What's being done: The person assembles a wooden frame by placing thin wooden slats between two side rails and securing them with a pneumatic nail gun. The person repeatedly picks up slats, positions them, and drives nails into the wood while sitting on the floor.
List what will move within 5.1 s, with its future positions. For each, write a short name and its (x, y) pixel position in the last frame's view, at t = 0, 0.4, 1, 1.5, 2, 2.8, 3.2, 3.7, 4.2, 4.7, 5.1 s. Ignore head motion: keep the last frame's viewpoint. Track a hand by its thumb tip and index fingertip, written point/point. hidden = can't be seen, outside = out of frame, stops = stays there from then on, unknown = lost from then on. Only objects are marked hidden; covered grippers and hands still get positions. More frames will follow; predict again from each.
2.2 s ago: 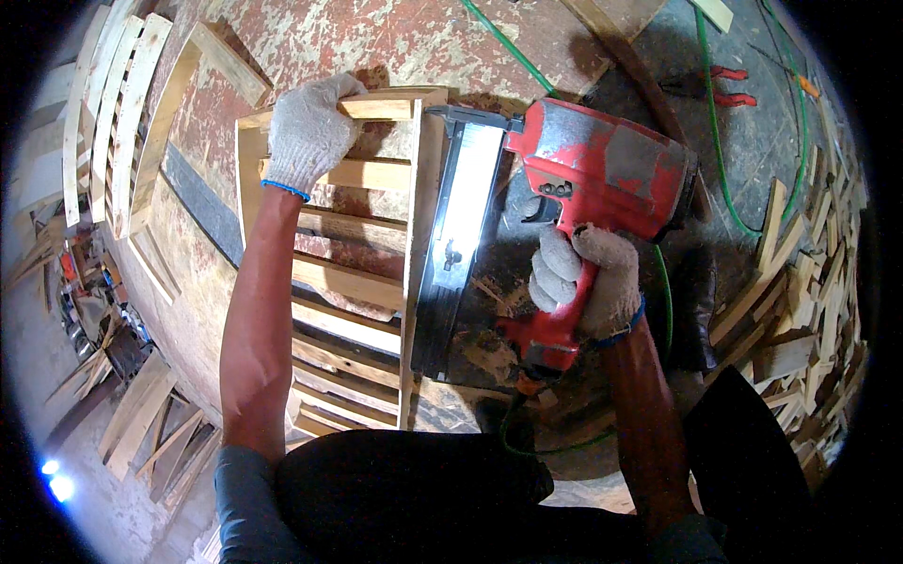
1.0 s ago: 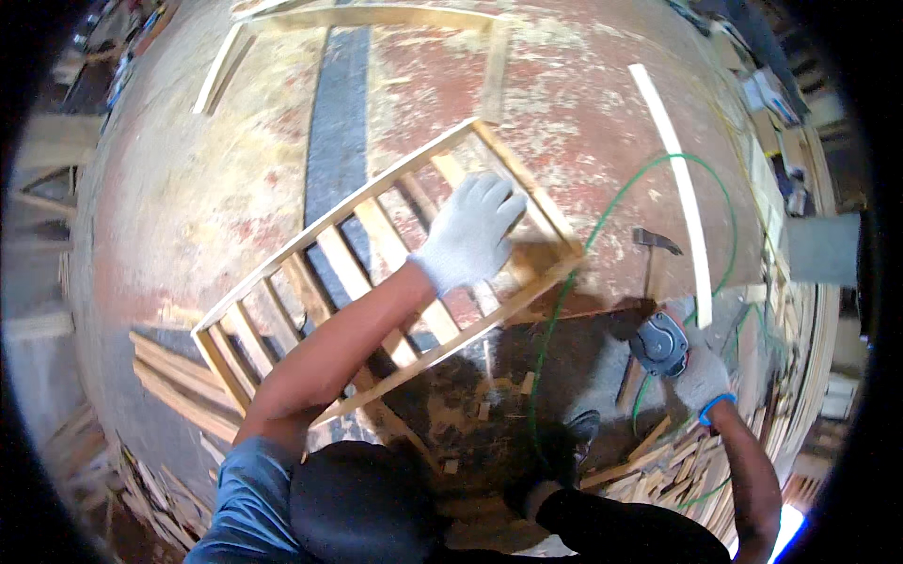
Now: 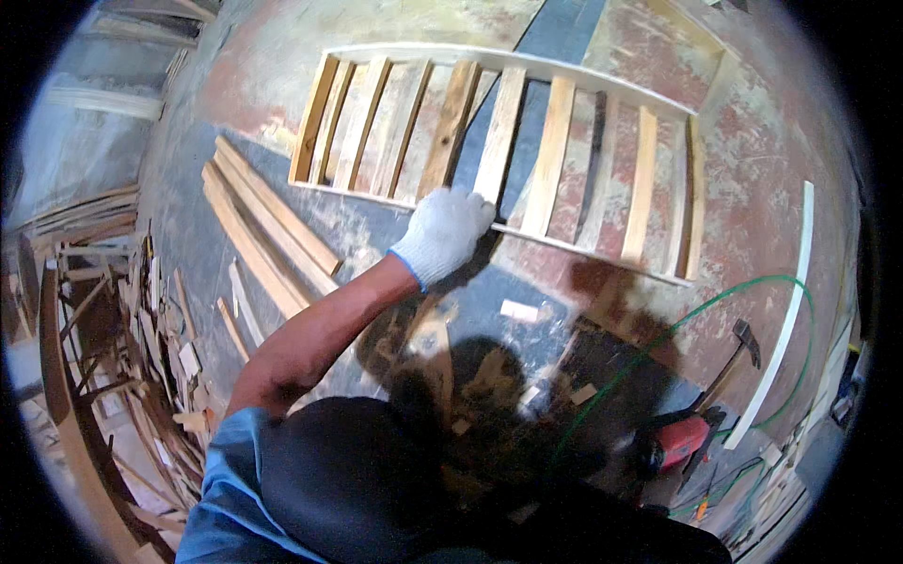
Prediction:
slatted wooden frame: (497, 145) (496, 154) (501, 142) (501, 142) (501, 142) (501, 142) (501, 142) (501, 142) (501, 142) (512, 159) (512, 157)
red pneumatic nail gun: (677, 446) (667, 438) (650, 446) stops
long wooden slat: hidden (265, 245) (265, 245) (260, 238) (272, 268) (529, 383) (448, 227) (464, 154) (523, 148) (516, 106) (514, 105)
left hand: (479, 225)/(480, 219) (464, 266)/(470, 243) (285, 297)/(285, 297) (298, 271)/(291, 279) (279, 305)/(289, 303) (413, 399)/(453, 351) (495, 252)/(510, 211) (451, 161)/(450, 142) (446, 147)/(444, 131) (444, 120)/(439, 103) (449, 117)/(431, 110)
right hand: (646, 463)/(659, 450) (662, 461)/(671, 447) (676, 377)/(687, 346) (596, 389)/(616, 355) (579, 399)/(594, 362) (670, 396)/(710, 318) (647, 335)/(664, 303) (634, 222)/(652, 207) (679, 238)/(710, 214) (680, 245)/(692, 234) (682, 244)/(692, 234)

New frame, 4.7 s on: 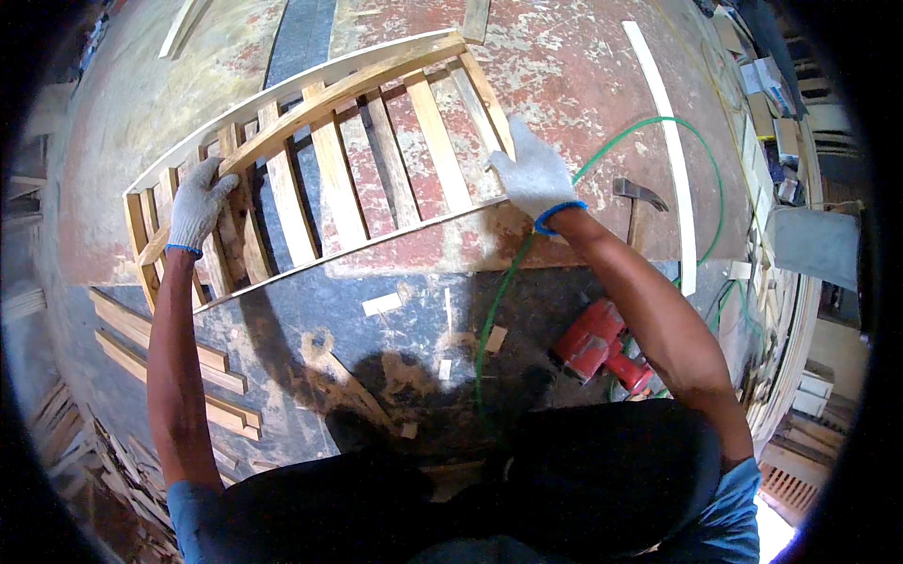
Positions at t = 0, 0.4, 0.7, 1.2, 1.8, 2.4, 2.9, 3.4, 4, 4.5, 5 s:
slatted wooden frame: (313, 172) (312, 171) (310, 183) (317, 186) (314, 198) (314, 198) (308, 195) (309, 201) (309, 196) (307, 188) (307, 188)
long wooden slat: (289, 124) (287, 125) (279, 139) (279, 143) (267, 164) (273, 165) (293, 152) (291, 164) (300, 201) (303, 201) (286, 207)
left hand: (231, 178)/(222, 166) (235, 173)/(218, 176) (236, 187)/(226, 179) (293, 146)/(278, 133) (302, 149)/(283, 151) (329, 227)/(311, 182) (361, 276)/(346, 265) (362, 281)/(346, 272) (359, 273)/(352, 256) (277, 227)/(255, 204) (292, 220)/(267, 217)
right hand: (498, 151)/(508, 134) (500, 149)/(507, 134) (498, 146)/(501, 124) (503, 149)/(508, 120) (511, 149)/(528, 114) (485, 158)/(496, 119) (362, 107)/(390, 96) (374, 109)/(388, 107) (388, 161)/(402, 153) (388, 176)/(416, 154) (397, 172)/(418, 159)

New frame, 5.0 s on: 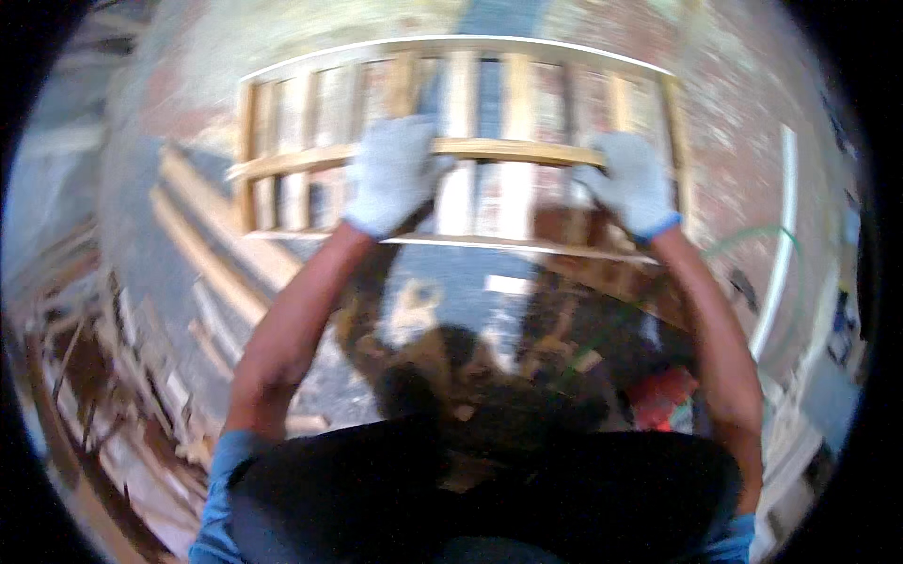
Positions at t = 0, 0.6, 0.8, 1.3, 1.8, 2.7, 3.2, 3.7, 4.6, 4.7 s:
long wooden slat: (459, 148) (468, 143) (464, 142) (451, 141) (447, 142) (418, 137) (409, 125) (412, 131) (422, 121) (431, 120)
claw hammer with wooden handle: (739, 293) (728, 314) (731, 304) (731, 301) (731, 299) (388, 175) (269, 205) (270, 169) (301, 179) (313, 188)
left hand: (453, 164)/(426, 148) (446, 158)/(424, 138) (445, 155)/(422, 138) (447, 152)/(423, 138) (450, 155)/(423, 143) (452, 130)/(457, 130) (479, 156)/(473, 121) (476, 145)/(471, 117) (465, 161)/(468, 138) (467, 151)/(475, 129)
right hand: (577, 168)/(597, 165) (714, 307)/(730, 312) (718, 305)/(726, 313) (718, 302)/(728, 309) (719, 299)/(727, 306) (551, 188)/(554, 131) (339, 187)/(352, 158) (324, 174)/(364, 157) (355, 170)/(368, 153) (361, 179)/(375, 156)

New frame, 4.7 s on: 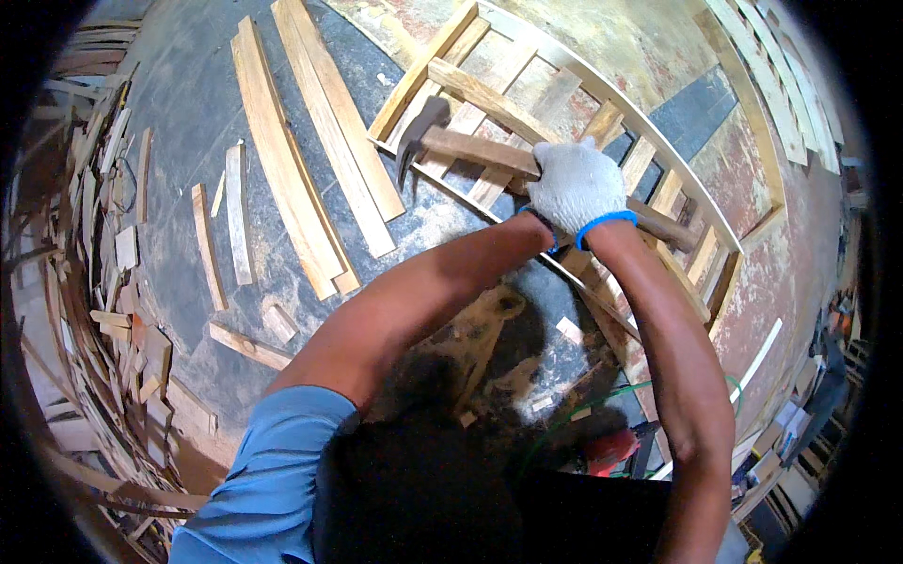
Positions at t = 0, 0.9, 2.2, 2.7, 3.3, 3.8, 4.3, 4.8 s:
slatted wooden frame: (581, 158) (581, 158) (581, 158) (592, 198) (588, 221) (603, 230) (596, 233) (589, 224)
long wooden slat: (576, 161) (562, 156) (589, 193) stops
claw hammer with wooden handle: (522, 164) (575, 135) (722, 390) (735, 358) (728, 384) (709, 395) (713, 385) (708, 391)
left hand: (598, 211)/(603, 194) (586, 220)/(580, 202) (615, 331)/(615, 308) (612, 318)/(613, 315) (594, 339)/(589, 333) (618, 320)/(626, 302) (626, 252)/(630, 247) (626, 248)/(630, 242)
right hand: (537, 179)/(552, 168) (553, 157)/(581, 173) (709, 396)/(719, 393) (735, 368)/(741, 366) (733, 387)/(739, 383) (713, 403)/(719, 399) (713, 394)/(720, 391) (694, 408)/(702, 402)

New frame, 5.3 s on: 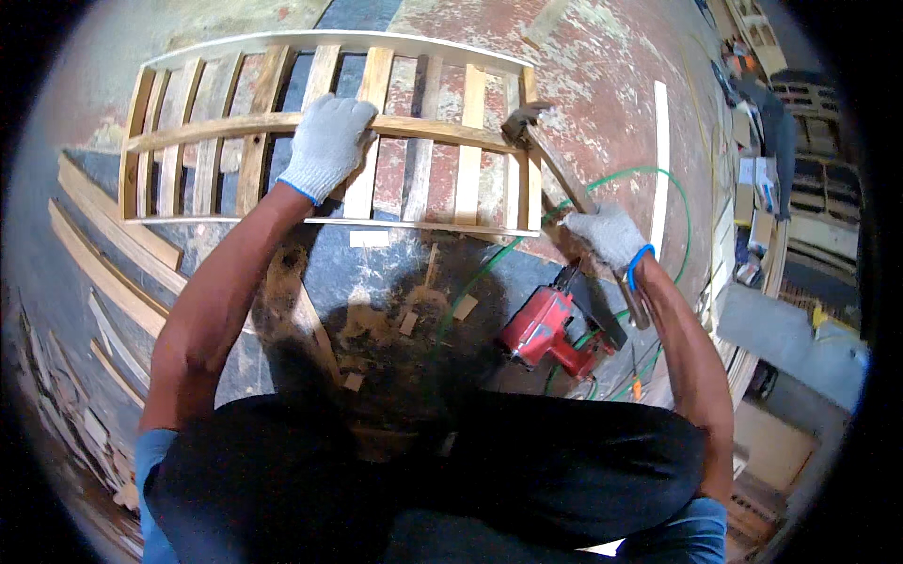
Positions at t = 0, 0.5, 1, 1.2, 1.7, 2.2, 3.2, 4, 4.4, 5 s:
slatted wooden frame: (327, 130) (326, 130) (321, 138) (321, 138) (321, 138) (321, 138) (333, 212) (333, 213) (327, 195) (311, 167)
red pneumatic nail gun: (553, 329) (553, 329) (553, 329) (553, 329) (551, 325) (560, 323) (605, 262) (612, 246) (601, 254) (587, 285)
long wooden slat: (327, 123) (327, 126) (317, 130) (320, 129) (330, 125) (330, 129) (328, 174) (329, 178) (328, 176) (313, 157)
claw hammer with wooden handle: (571, 190) (603, 198) (611, 186) (604, 183) stops
left hand: (370, 131)/(365, 119) (366, 134)/(365, 117) (374, 137)/(368, 125) (373, 138)/(364, 125) (393, 134)/(390, 111) (401, 144)/(393, 129) (413, 133)/(393, 132) (411, 136)/(396, 134) (402, 134)/(389, 135) (394, 146)/(384, 130)
right hand: (565, 220)/(582, 235) (577, 224)/(584, 249) (608, 218)/(620, 217) (593, 277)/(605, 260) (547, 344)/(569, 324) (552, 338)/(564, 329) (627, 274)/(599, 273) (630, 264)/(602, 257) (615, 272)/(590, 262) (600, 294)/(586, 294)

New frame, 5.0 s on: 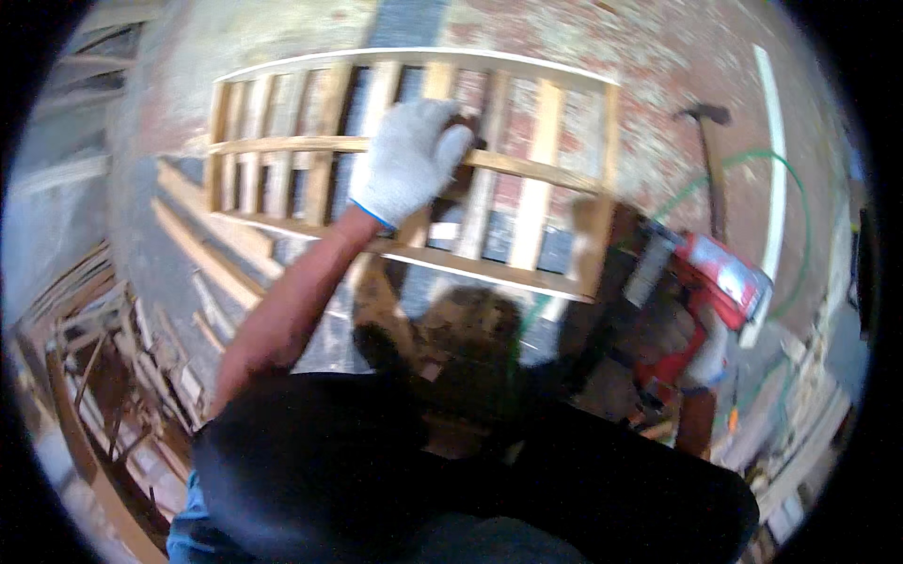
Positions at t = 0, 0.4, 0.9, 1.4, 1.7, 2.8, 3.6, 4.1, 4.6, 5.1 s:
slatted wooden frame: (395, 158) (395, 153) (406, 153) (302, 100) (423, 97) (398, 74) (444, 75) (451, 81) (453, 78) (462, 79)
red pneumatic nail gun: (691, 293) (694, 279) (691, 271) (704, 264) (704, 264) (704, 264) (693, 270) (692, 273) (701, 244) (686, 229)
long wooden slat: (395, 148) (394, 144) (407, 150) (275, 108) (417, 88) (398, 61) (447, 65) (453, 73) (455, 74) (460, 77)
left hand: (460, 133)/(450, 118) (292, 235)/(315, 243) (317, 225)/(323, 221) (189, 96)/(205, 92) (349, 2)/outside (309, 153)/(327, 139) (525, 115)/(535, 72) (547, 124)/(537, 95) stops
right hand: (705, 305)/(691, 303) (708, 292)/(691, 278) (706, 289)/(710, 302) (659, 260)/(656, 251) (659, 291)/(655, 283) (578, 248)/(580, 208) (686, 302)/(697, 289) (687, 295)/(692, 280) (707, 277)/(701, 291) (694, 251)/(686, 274)

